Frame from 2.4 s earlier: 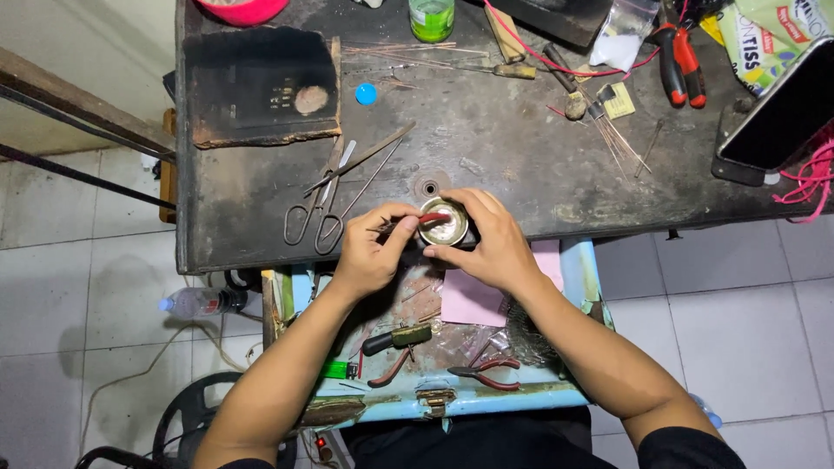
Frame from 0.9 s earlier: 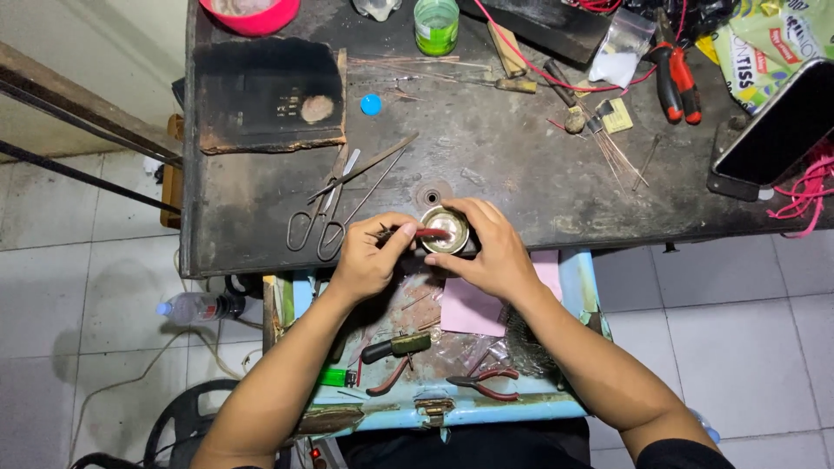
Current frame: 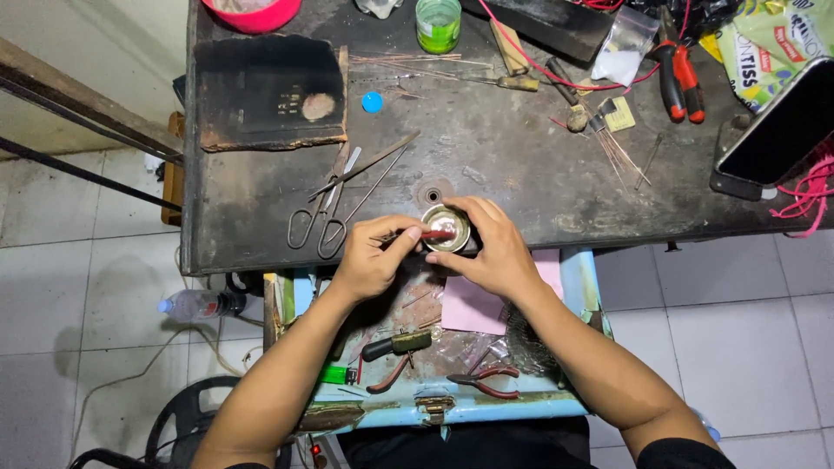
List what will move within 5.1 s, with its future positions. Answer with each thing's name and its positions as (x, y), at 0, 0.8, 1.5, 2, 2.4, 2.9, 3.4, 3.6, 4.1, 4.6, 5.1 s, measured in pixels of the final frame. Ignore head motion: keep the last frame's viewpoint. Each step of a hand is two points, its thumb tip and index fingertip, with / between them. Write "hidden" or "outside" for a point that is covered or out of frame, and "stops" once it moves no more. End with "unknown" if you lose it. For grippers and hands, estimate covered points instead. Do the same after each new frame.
red-handled metal hand tool: (422, 234) (416, 236) (413, 228) (409, 227) (407, 228) (410, 232) (418, 237) (422, 237) (429, 232) (428, 230) (419, 224)
left hand: (415, 223)/(426, 230) (410, 221)/(421, 229) (405, 219)/(415, 223) (399, 219)/(411, 225) (395, 216)/(407, 223) (399, 221)/(410, 228) (410, 226)/(419, 234) (414, 225)/(423, 228) (422, 225)/(431, 223) (424, 226)/(432, 222) (417, 219)/(425, 217)

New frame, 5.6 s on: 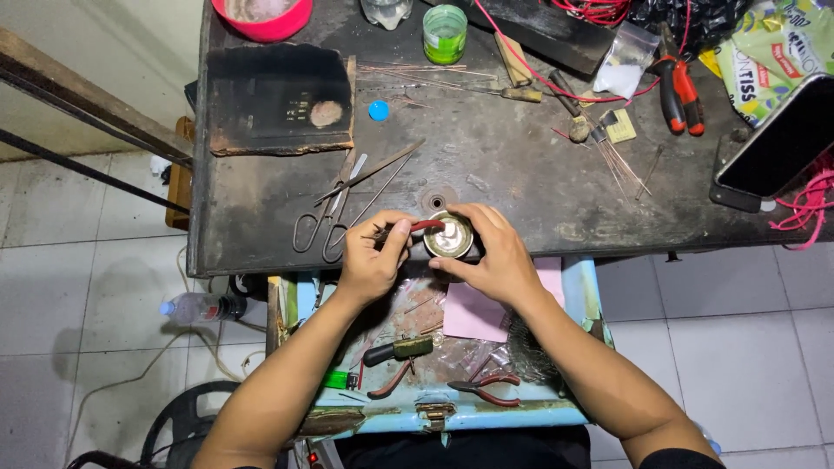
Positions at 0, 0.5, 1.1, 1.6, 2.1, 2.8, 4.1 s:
red-handled metal hand tool: (413, 227) (408, 232) (423, 239) (431, 235) stops
left hand: (407, 221)/(419, 223) (400, 220)/(412, 228) (415, 229)/(424, 236) (425, 230)/(433, 229) stops

